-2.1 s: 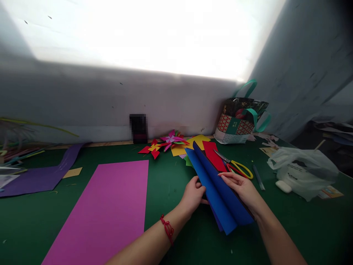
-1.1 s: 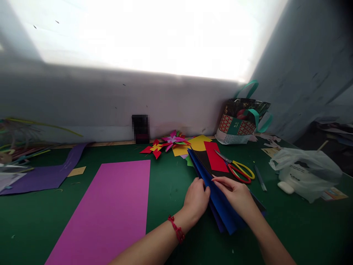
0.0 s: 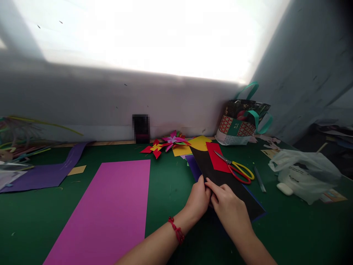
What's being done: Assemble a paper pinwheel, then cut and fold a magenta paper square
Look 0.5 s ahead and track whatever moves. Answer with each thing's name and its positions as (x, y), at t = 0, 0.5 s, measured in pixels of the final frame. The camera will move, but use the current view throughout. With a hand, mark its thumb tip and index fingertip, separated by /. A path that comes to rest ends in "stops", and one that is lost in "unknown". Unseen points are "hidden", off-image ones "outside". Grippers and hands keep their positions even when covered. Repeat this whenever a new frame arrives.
light blue paper sheet: (206, 177) (201, 171)

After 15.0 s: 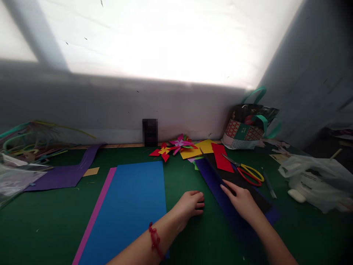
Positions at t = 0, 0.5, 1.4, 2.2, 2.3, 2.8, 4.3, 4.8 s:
dark blue paper sheet: (225, 197) (239, 193) (236, 185) (245, 197) (255, 194) (214, 203) (207, 174) (213, 190)
purple paper sheet: hidden (215, 168) (214, 192) (195, 193) (199, 193) (201, 212) (215, 210) (181, 161)
black paper sheet: (240, 183) hidden hidden hidden hidden (212, 170) hidden hidden
left hand: (202, 192)/(199, 192) (220, 186)/(219, 181) (204, 187)/(205, 171) (190, 185)/(192, 175) (190, 186)/(193, 177) (189, 181)/(192, 176) (190, 187)/(191, 177) (189, 186)/(184, 171)
right hand: (225, 187)/(220, 180) (239, 183)/(232, 171) (241, 182)/(232, 174) (271, 180)/(264, 172) (278, 179)/(273, 168) (205, 177)/(196, 176) unknown

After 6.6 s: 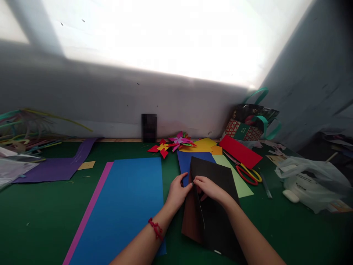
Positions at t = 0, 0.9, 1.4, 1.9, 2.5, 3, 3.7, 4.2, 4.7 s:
dark blue paper sheet: (190, 162) (216, 208) (217, 224) (188, 217) (194, 230) hidden hidden hidden hidden
black paper sheet: (218, 206) hidden hidden (242, 195) (208, 193) (213, 154) (205, 147) (217, 165) (226, 180)
brown paper sheet: (191, 217) (204, 171) (209, 188) (206, 190) (182, 158) (189, 128) (173, 125) hidden hidden
left hand: (190, 184)/(187, 172) (188, 182)/(186, 170) (186, 183)/(186, 170) (186, 183)/(187, 170) (190, 181)/(179, 166) (182, 160)/(178, 145) (180, 159)/(179, 151) (192, 165)/(212, 173) (185, 169)/(194, 182)

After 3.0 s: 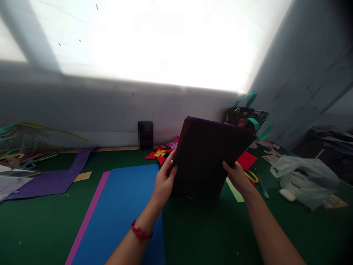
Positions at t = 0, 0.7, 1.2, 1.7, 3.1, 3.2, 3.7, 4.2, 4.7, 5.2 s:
light blue paper sheet: (126, 210) (126, 210) (126, 210) (126, 210) (126, 210) (130, 215) (132, 214) (139, 208) (141, 203) (199, 162)
black paper sheet: (207, 158) (199, 152) (211, 169) (221, 183) (221, 216) stops
brown paper sheet: (183, 134) (167, 132) hidden hidden hidden hidden hidden hidden hidden hidden
left hand: (177, 166)/(173, 151) (174, 165)/(174, 157) (186, 170)/(206, 177) (179, 174)/(189, 186) (51, 252)/(62, 238) (53, 250)/(63, 238) (71, 242)/(77, 230) (59, 244)/(67, 231) (24, 254)/(44, 239) (90, 257)/(93, 228)

